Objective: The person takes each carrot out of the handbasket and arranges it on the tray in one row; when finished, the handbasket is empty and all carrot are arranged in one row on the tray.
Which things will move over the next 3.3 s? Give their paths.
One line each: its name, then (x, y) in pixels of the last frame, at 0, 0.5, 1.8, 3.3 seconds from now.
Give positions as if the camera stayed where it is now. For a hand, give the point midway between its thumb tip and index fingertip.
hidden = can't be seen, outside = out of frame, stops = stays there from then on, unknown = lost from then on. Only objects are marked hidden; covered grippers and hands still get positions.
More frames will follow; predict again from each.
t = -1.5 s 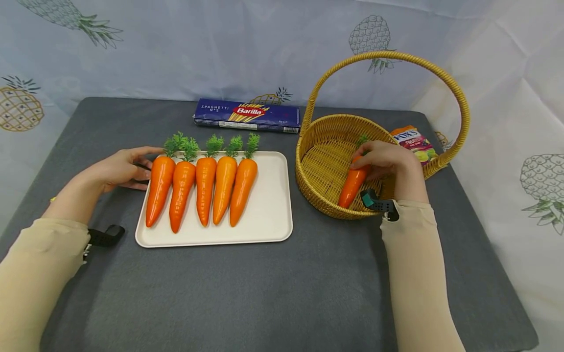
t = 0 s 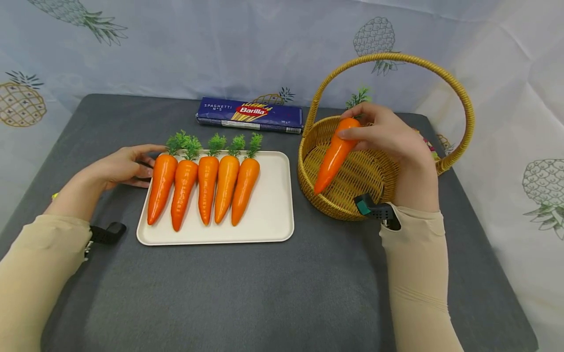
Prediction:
orange carrot with green top: (337, 154) (313, 162) (274, 176) (263, 187)
right hand: (342, 124) (316, 133) (271, 148) (260, 158)

